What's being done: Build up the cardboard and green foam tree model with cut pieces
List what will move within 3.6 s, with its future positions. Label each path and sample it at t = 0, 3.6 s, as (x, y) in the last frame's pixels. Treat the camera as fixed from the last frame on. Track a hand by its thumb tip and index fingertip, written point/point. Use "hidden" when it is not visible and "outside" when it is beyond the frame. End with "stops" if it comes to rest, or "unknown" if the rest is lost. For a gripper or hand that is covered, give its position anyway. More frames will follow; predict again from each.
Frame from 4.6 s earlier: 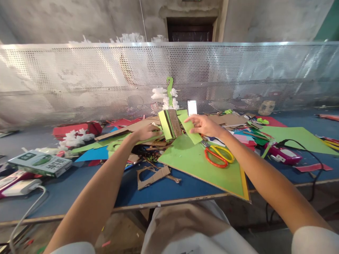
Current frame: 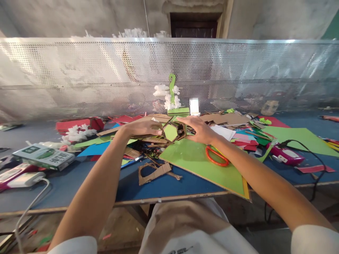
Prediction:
green cardboard tree model with hexagonal end: (169, 132) (178, 124)
square brown cardboard sheet: (213, 119) (210, 107)
left hand: (162, 132)/(165, 129) (127, 114)/(127, 117)

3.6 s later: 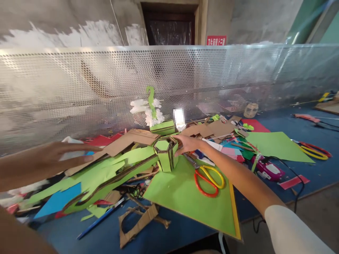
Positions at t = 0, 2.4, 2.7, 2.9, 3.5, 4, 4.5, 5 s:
green cardboard tree model with hexagonal end: (162, 153) hidden (153, 152) stops
square brown cardboard sheet: (195, 131) (173, 127) (174, 123) (172, 119) (165, 121) (161, 143) (174, 128) (161, 139)
right hand: (174, 159)/(165, 140) (180, 125)/(179, 114) (181, 121)/(184, 109) (179, 119)/(182, 107) (175, 123)/(175, 115) (171, 142)/(167, 136) (180, 126)/(180, 108) (178, 139)/(182, 133)

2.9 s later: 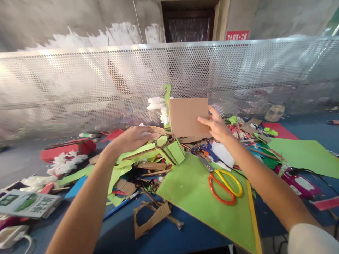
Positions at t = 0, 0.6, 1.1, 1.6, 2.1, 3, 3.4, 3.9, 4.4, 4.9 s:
square brown cardboard sheet: (189, 118) (185, 119) (179, 142) (191, 127) (179, 137) (172, 143) (184, 120) (179, 129) (180, 129) (189, 133)
left hand: (157, 137)/(158, 139) (161, 128)/(157, 136) (156, 125)/(149, 135) (151, 147)/(151, 145) (168, 175)/(173, 161) (161, 158)/(161, 160) (170, 129)/(159, 140) (160, 132)/(167, 130) (160, 139)/(166, 134) (174, 159)/(170, 135)
right hand: (197, 119)/(200, 107) (193, 122)/(193, 114) (188, 142)/(184, 135) (197, 126)/(198, 107) (195, 139)/(199, 134) (190, 154)/(193, 152) (193, 125)/(198, 107) (189, 127)/(185, 121) (189, 128)/(185, 122) (200, 133)/(196, 125)

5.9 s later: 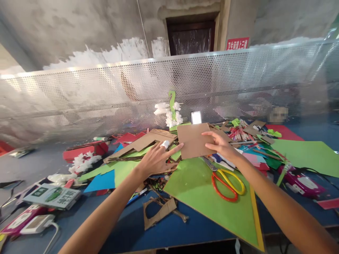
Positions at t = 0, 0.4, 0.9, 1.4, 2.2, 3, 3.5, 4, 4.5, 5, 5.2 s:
green cardboard tree model with hexagonal end: (174, 152) (174, 154) (173, 155) (172, 155) (172, 151) (177, 145) (176, 143) (173, 143) (169, 144) (163, 135) (162, 133)
square brown cardboard sheet: (195, 140) (195, 140) (194, 141) (195, 141) (193, 137) (188, 126) (187, 124) (184, 123) (184, 123) (180, 115) (180, 114)
left hand: (177, 164)/(180, 144) (177, 163)/(179, 144) (177, 163)/(179, 145) (178, 163)/(180, 146) (175, 159)/(176, 141) (174, 145)/(175, 128) (171, 144)/(173, 127) (171, 143)/(171, 126) (170, 142)/(171, 125) (167, 139)/(164, 120) (166, 139)/(164, 120)
right hand: (205, 145)/(202, 135) (205, 145)/(202, 134) (204, 146)/(201, 135) (204, 145)/(201, 134) (218, 137)/(216, 132) (214, 162)/(216, 166) (213, 155)/(210, 146) unknown

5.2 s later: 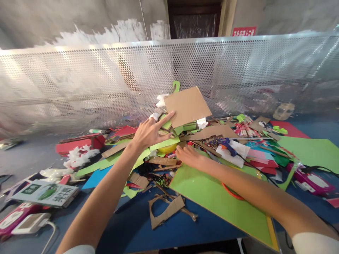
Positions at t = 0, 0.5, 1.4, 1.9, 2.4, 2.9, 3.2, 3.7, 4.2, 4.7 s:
green cardboard tree model with hexagonal end: (172, 127) (175, 135) (181, 147) (181, 146) (181, 147) (181, 147) (181, 145) (180, 140) (178, 137) (182, 150)
square brown cardboard sheet: (187, 107) (188, 113) (193, 127) (192, 126) (192, 127) (192, 127) (194, 127) (200, 126) (199, 124) (208, 139)
pink pen: hidden (181, 154) (200, 123) (199, 123) (199, 123) (199, 123) (205, 118) (212, 112) (215, 111) (225, 127)
left hand: (172, 133)/(169, 113) (172, 134)/(172, 115) (178, 145)/(181, 128) (175, 144)/(181, 128) (177, 145)/(180, 128) (177, 145)/(180, 128) (179, 146)/(181, 128) (183, 147)/(184, 132) (181, 145)/(183, 128) (185, 160)/(189, 143)
right hand: (183, 154)/(178, 155) (182, 156)/(180, 155) (192, 127)/(193, 132) (192, 128)/(191, 131) (192, 128)/(192, 132) (192, 128)/(192, 132) (196, 121)/(195, 124) (202, 121)/(201, 109) (203, 119)/(204, 108) (213, 134)/(214, 123)

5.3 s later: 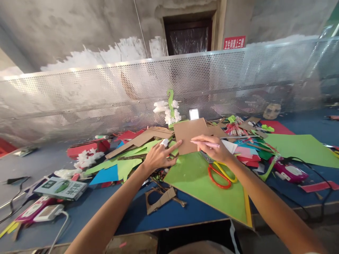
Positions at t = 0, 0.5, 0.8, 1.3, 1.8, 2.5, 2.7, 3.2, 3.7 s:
pink pen: (206, 144) (201, 148) (202, 148) (200, 143) (199, 141) (199, 140) (199, 138) (197, 136) (191, 135)
right hand: (198, 144)/(193, 144) (196, 148)/(195, 150) (197, 148)/(196, 150) (195, 144)/(193, 145) (195, 142)/(194, 143) (195, 140)/(195, 142) (194, 139)/(194, 141) (193, 137)/(193, 137) (187, 137)/(186, 138)

